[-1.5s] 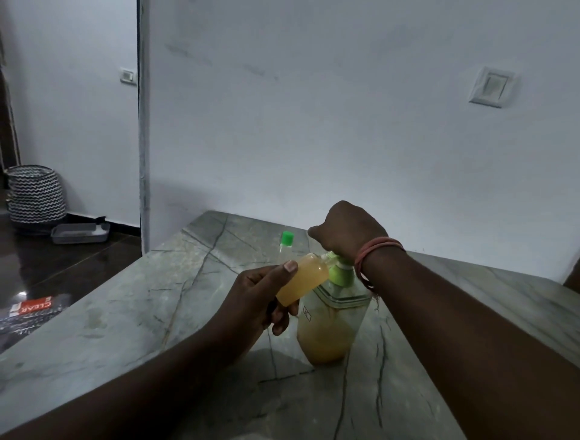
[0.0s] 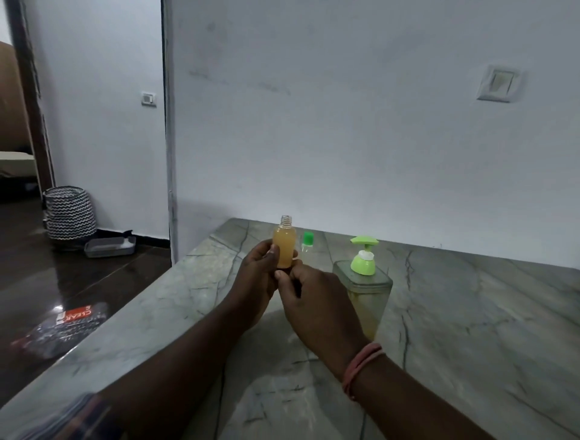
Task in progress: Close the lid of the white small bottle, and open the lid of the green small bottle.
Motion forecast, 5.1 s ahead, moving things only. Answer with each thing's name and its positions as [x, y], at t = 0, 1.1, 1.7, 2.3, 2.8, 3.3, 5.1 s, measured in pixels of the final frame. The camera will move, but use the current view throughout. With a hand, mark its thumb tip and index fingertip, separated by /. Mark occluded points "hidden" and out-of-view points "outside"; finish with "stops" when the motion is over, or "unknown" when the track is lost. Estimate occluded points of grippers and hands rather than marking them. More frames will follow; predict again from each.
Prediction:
small clear bottle of yellow sanitizer (white-cap bottle): [285, 244] [288, 251] [296, 258] [294, 262] [296, 255] [290, 255] [305, 247]
small white bottle cap: hidden [304, 236] [302, 231] [307, 236] [298, 232] [294, 231] [299, 223]
left hand: [276, 245]/[288, 243] [286, 254]/[292, 248] [298, 261]/[297, 251] [298, 275]/[297, 257] [293, 272]/[293, 254] [291, 267]/[291, 252] [290, 264]/[282, 246]
right hand: [278, 269]/[285, 286] [306, 234]/[300, 222] [310, 231]/[300, 215] [297, 235]/[312, 230] [294, 244]/[302, 227] [297, 239]/[317, 232] [306, 221]/[308, 223]

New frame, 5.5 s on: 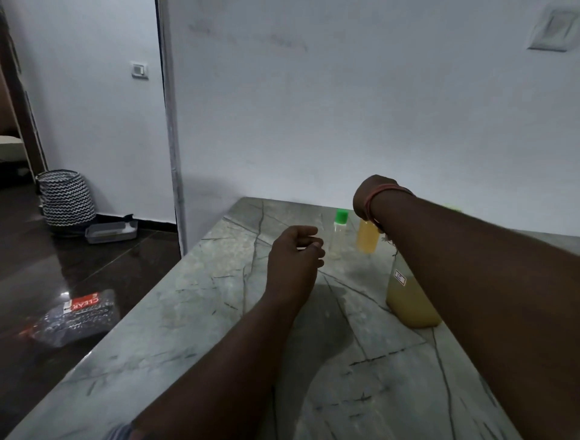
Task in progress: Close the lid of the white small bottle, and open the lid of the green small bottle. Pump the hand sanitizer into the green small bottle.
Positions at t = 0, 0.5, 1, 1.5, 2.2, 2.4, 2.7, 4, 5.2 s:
small clear bottle (green-cap bottle): [339, 238] [339, 238] [315, 229] [324, 258] [322, 255] [322, 254] [327, 257] [302, 239] [366, 253]
small green bottle cap: [342, 217] [342, 217] [337, 231] [331, 249] [340, 246] [345, 242] [357, 240] [340, 273] hidden
left hand: [314, 247]/[315, 233] [316, 250]/[318, 234] [323, 242]/[304, 217] [342, 267]/[334, 268] [343, 266]/[337, 269] [339, 270]/[337, 274] [343, 271]/[348, 276] [325, 239]/[318, 250] [395, 255]/[379, 249]

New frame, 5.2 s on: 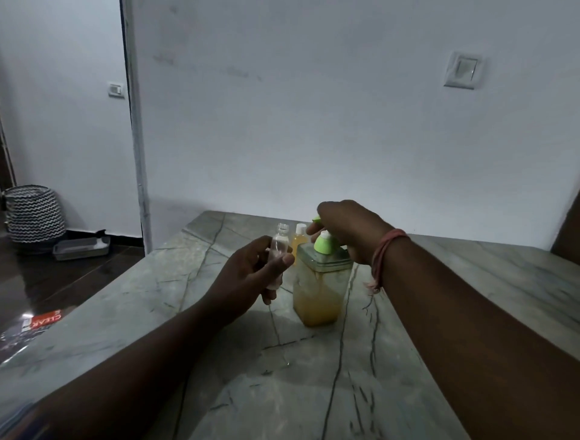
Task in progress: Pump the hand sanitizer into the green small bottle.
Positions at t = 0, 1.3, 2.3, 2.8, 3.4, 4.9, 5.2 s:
small clear bottle (green-cap bottle): [278, 255] [276, 247] [280, 247] [276, 248] [271, 244] [274, 248] [277, 248]
left hand: [293, 255]/[290, 252] [297, 256]/[276, 232] [283, 251]/[279, 239] [250, 225]/[283, 252] [230, 215]/[292, 240] [270, 233]/[287, 247] [273, 233]/[288, 244]
right hand: [323, 220]/[309, 234] [300, 216]/[302, 229] [299, 207]/[297, 218] [300, 212]/[297, 229] [292, 210]/[299, 221] unknown

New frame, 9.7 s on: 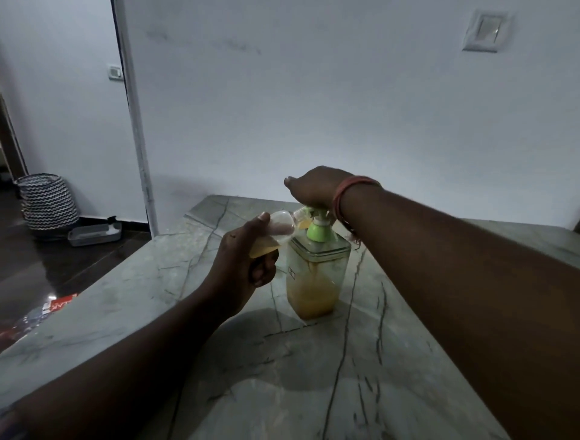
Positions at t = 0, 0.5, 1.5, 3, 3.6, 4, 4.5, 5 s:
right hand: [294, 172]/[303, 191] [296, 192]/[304, 203] [298, 188]/[304, 200] [294, 187]/[305, 199] [296, 191]/[303, 204] [299, 191]/[304, 201] stops

